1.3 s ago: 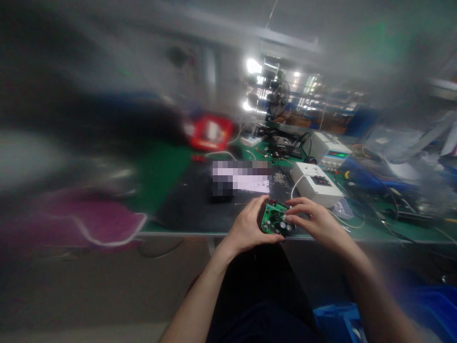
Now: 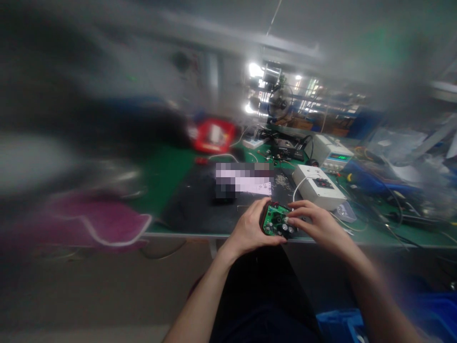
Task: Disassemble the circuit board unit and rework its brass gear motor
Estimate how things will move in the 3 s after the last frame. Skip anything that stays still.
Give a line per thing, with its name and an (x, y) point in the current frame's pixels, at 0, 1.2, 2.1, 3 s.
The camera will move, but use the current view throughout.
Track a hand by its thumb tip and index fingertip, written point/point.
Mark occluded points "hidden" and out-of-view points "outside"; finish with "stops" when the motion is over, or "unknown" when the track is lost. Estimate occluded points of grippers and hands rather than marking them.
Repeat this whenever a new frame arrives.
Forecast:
small black round motor part: (277, 219) (275, 217) (272, 211) (272, 210)
left hand: (283, 242)/(273, 200) (284, 238)/(271, 198) (283, 228)/(269, 197) (282, 228)/(269, 197)
right hand: (290, 220)/(288, 219) (310, 218)/(305, 215) (315, 275)/(310, 271) (315, 279)/(309, 275)

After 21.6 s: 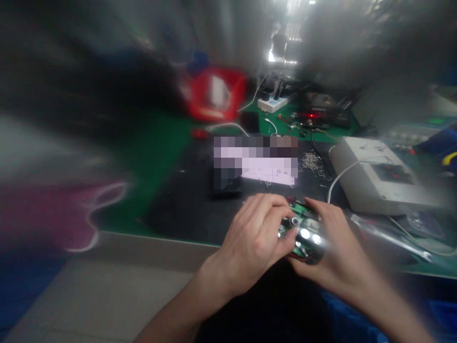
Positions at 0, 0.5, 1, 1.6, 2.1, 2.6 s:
green circuit board unit in black housing: (301, 233) (296, 230) (298, 231) (297, 231) (295, 228) (295, 226)
small black round motor part: (294, 222) (281, 203) (202, 199) (203, 187) hidden hidden
left hand: (293, 232)/(292, 218) (279, 217)/(279, 199) (197, 208)/(199, 198) (186, 200)/(190, 192) (258, 244)/(266, 230) (272, 244)/(278, 225)
right hand: (294, 247)/(307, 203) (293, 246)/(306, 203) (299, 264)/(320, 205) (304, 264)/(321, 210) (331, 255)/(334, 225) unknown

